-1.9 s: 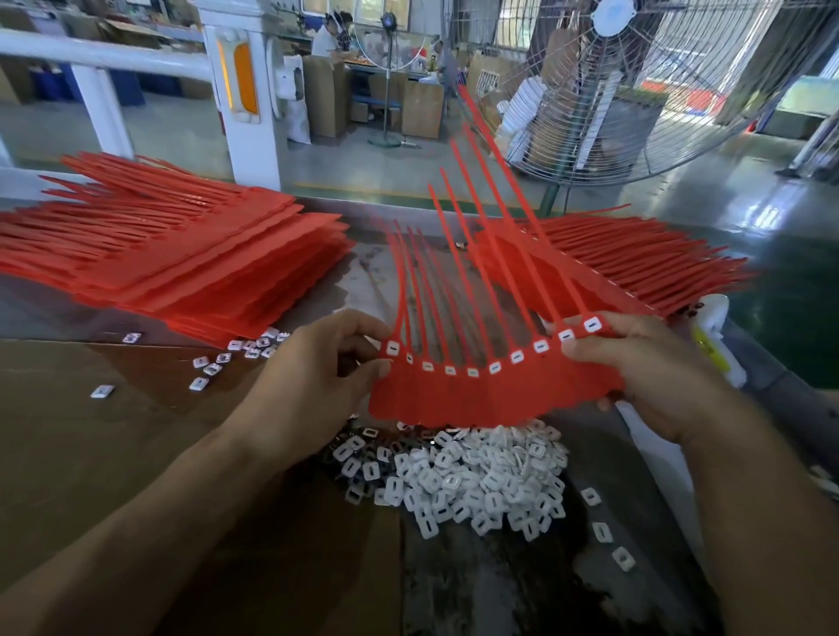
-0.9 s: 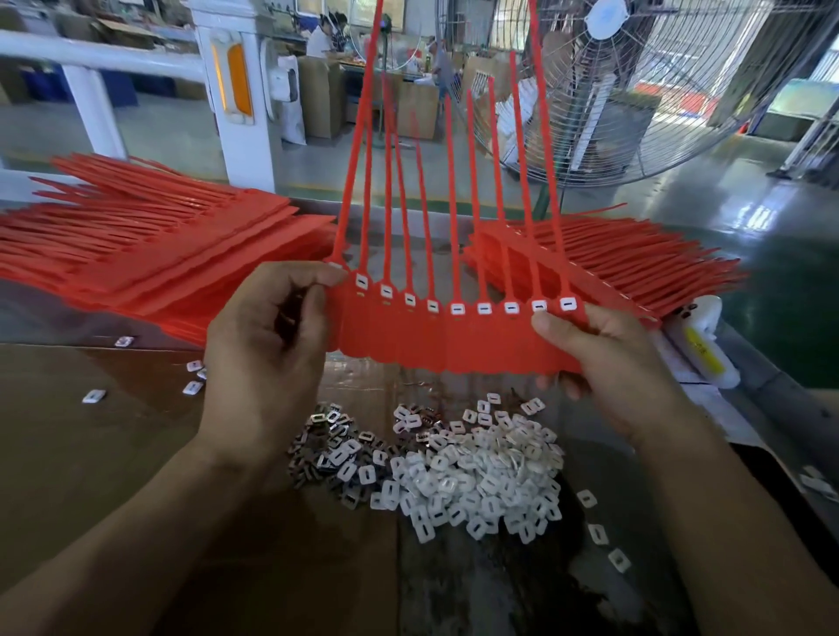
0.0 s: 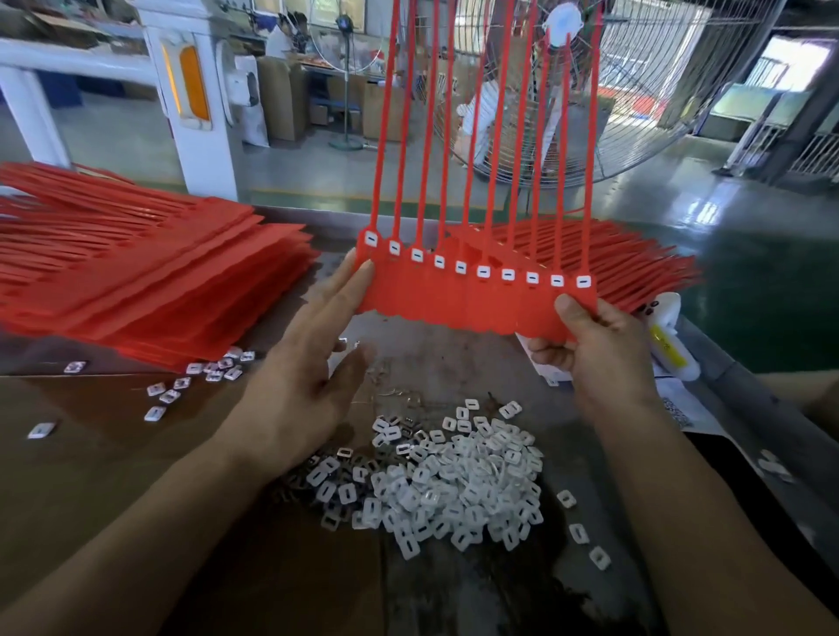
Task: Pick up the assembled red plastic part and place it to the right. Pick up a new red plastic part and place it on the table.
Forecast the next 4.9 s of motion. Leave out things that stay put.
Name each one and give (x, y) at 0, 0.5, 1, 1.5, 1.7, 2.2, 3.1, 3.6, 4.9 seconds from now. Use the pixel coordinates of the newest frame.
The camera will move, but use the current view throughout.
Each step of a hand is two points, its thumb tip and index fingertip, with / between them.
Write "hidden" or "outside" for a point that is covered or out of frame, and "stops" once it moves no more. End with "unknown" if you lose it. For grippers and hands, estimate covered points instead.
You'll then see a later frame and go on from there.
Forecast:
red plastic seal strip with white inserts: (475, 275) (573, 284) (551, 269) stops
red plastic seal strip: (118, 250) (118, 250) (118, 250) (118, 250) (118, 250) (118, 250) (120, 253) (131, 256) (473, 301)
left hand: (376, 351)/(369, 265) (390, 390)/(404, 324) (392, 391)/(407, 341) (254, 286)/(259, 285) (208, 278)/(234, 285) (198, 280)/(239, 275) (207, 262)/(229, 268) (214, 278)/(246, 257) (403, 327)/(421, 344)
right hand: (559, 298)/(547, 296) (599, 304)/(600, 300) (575, 306)/(558, 322) (481, 329)/(472, 349) (479, 333)/(470, 353) (474, 338)/(464, 357) (464, 344)/(461, 369) (457, 344)/(454, 368) (528, 280)/(530, 258)

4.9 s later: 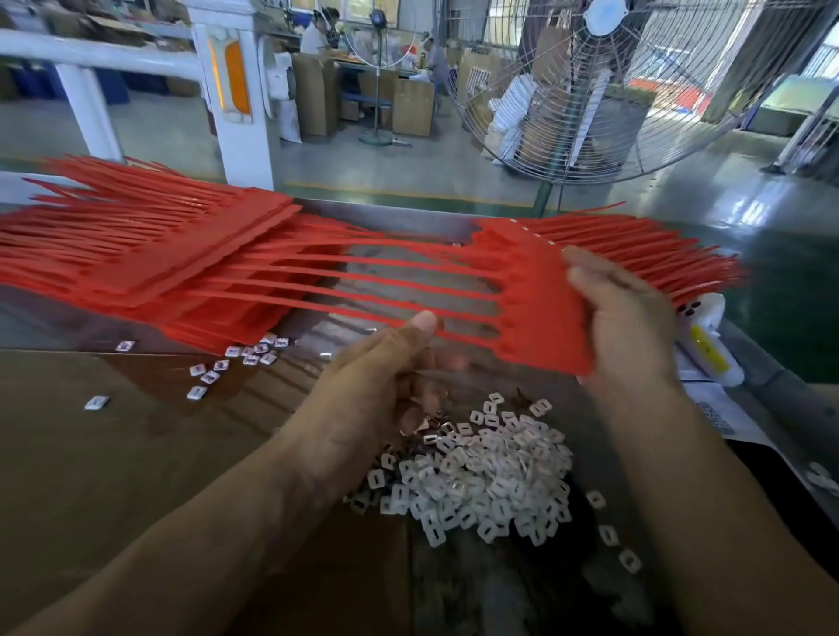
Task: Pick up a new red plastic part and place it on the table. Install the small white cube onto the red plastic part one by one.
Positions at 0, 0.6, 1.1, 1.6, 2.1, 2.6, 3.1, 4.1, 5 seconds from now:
red plastic seal strip: (505, 295) (502, 294) (442, 323) (440, 334) (425, 323) (434, 349) (439, 364) (441, 373) (438, 374)
left hand: (436, 318)/(451, 336) (435, 331)/(451, 318) (392, 341)/(406, 322) (356, 327)/(377, 316) (337, 319)/(332, 287) (349, 344)/(370, 289) (355, 365)/(346, 308) (355, 378)/(354, 322) (408, 376)/(413, 361)
right hand: (561, 276)/(564, 253) (580, 287)/(614, 234) (532, 290)/(545, 250) (551, 292)/(556, 262) (534, 321)/(543, 314) (540, 336)/(535, 323) (537, 368)/(546, 371) (383, 451)/(360, 428) (424, 362)/(413, 360)

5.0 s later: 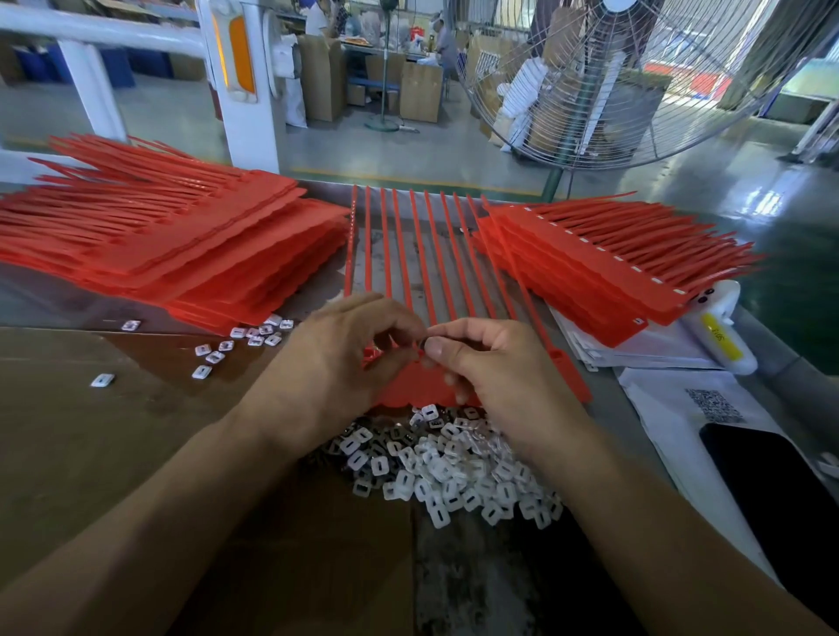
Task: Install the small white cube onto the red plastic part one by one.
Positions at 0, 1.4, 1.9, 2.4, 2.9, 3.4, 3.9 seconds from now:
small metal locking clip: (419, 346) (419, 331) (341, 349) (342, 352) (341, 355) (342, 355) hidden
left hand: (415, 355)/(421, 341) (421, 343)/(419, 331) (344, 346)/(353, 341) (333, 347)/(345, 344) (330, 351)/(349, 349) (345, 336)/(358, 333) (404, 349)/(410, 341)
right hand: (431, 342)/(420, 340) (429, 328)/(420, 342) (387, 347)/(386, 358) (387, 371)/(385, 370) (383, 435)/(367, 419) (383, 400)/(383, 400) (408, 340)/(402, 330)

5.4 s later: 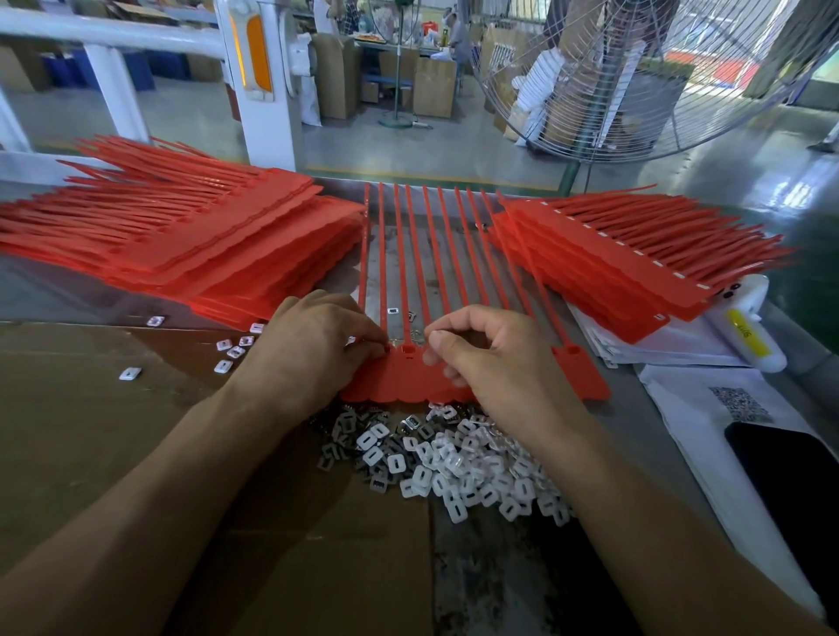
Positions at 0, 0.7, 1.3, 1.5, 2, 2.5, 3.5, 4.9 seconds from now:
small metal locking clip: hidden hidden hidden (387, 425) (417, 322) (428, 314) (426, 321) (407, 350)
left hand: (381, 339)/(392, 333) (347, 335)/(390, 342) (355, 335)/(393, 340) (359, 336)/(394, 339) (402, 324)/(419, 312) (427, 326)/(429, 311) (418, 321)/(421, 312) (372, 335)/(411, 334)
right hand: (434, 331)/(423, 336) (373, 417)/(348, 394) (387, 433)/(376, 429) (387, 430)/(388, 420) (427, 322)/(420, 334) (434, 313)/(426, 329) (450, 303)/(429, 325) (406, 420)/(392, 407)

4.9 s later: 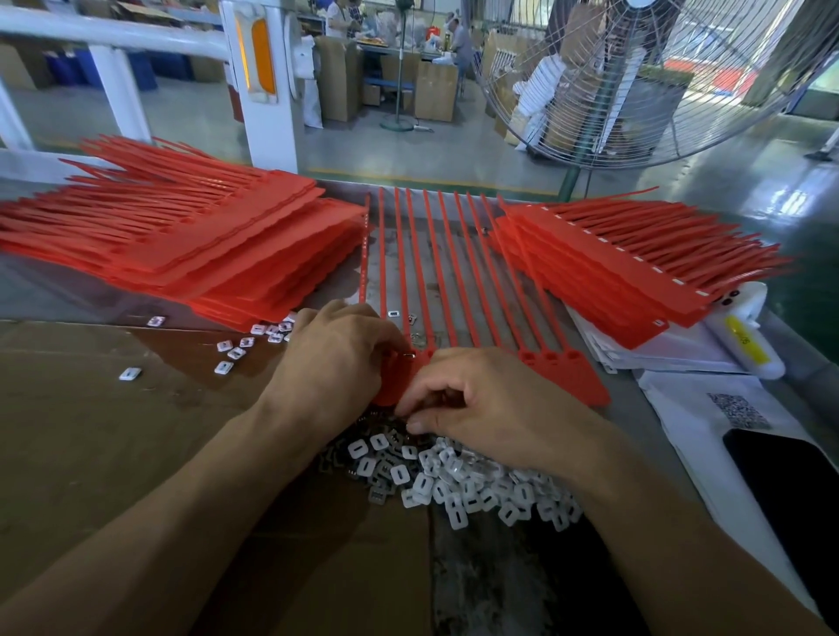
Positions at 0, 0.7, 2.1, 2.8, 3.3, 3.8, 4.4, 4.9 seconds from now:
small metal locking clip: hidden hidden (430, 333) (435, 353) hidden hidden hidden hidden
small metal locking clip: hidden hidden hidden (463, 315) (461, 320) (455, 350) (431, 355) (431, 361)
left hand: (374, 338)/(412, 338) (377, 342)/(411, 339) (433, 335)/(433, 326) (427, 344)/(434, 339) (410, 347)/(446, 343) (424, 355)/(446, 350) (404, 349)/(422, 343) (402, 348)/(419, 343)
right hand: (406, 424)/(393, 411) (400, 430)/(397, 425) (457, 302)/(448, 327) (471, 304)/(460, 319) (468, 311)/(459, 326) (455, 333)/(448, 342) (431, 346)/(430, 346) (452, 342)/(432, 340)

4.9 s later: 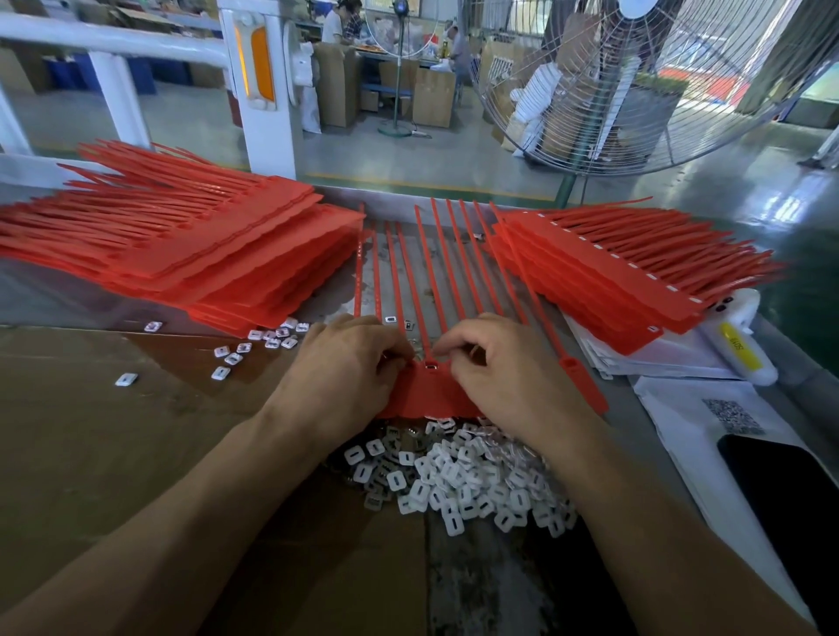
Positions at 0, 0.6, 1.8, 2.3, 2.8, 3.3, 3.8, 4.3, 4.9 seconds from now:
small metal locking clip: hidden hidden (396, 413) (435, 339) (432, 337) (437, 348) (435, 353) (459, 355) (447, 365)
left hand: (399, 354)/(417, 349) (393, 353)/(405, 346) (394, 354)/(406, 350) (434, 358)/(441, 331) (435, 353)/(440, 338) (433, 376)/(434, 364) (427, 378)/(431, 376) (409, 364)/(417, 362) (411, 367)/(418, 364)
right hand: (449, 349)/(429, 347) (412, 432)/(408, 424) (397, 414)/(403, 412) (437, 345)/(435, 354) (438, 339)/(438, 347) (445, 343)/(441, 354) (442, 351)/(438, 365) (468, 346)/(464, 362) (445, 352)/(452, 361)

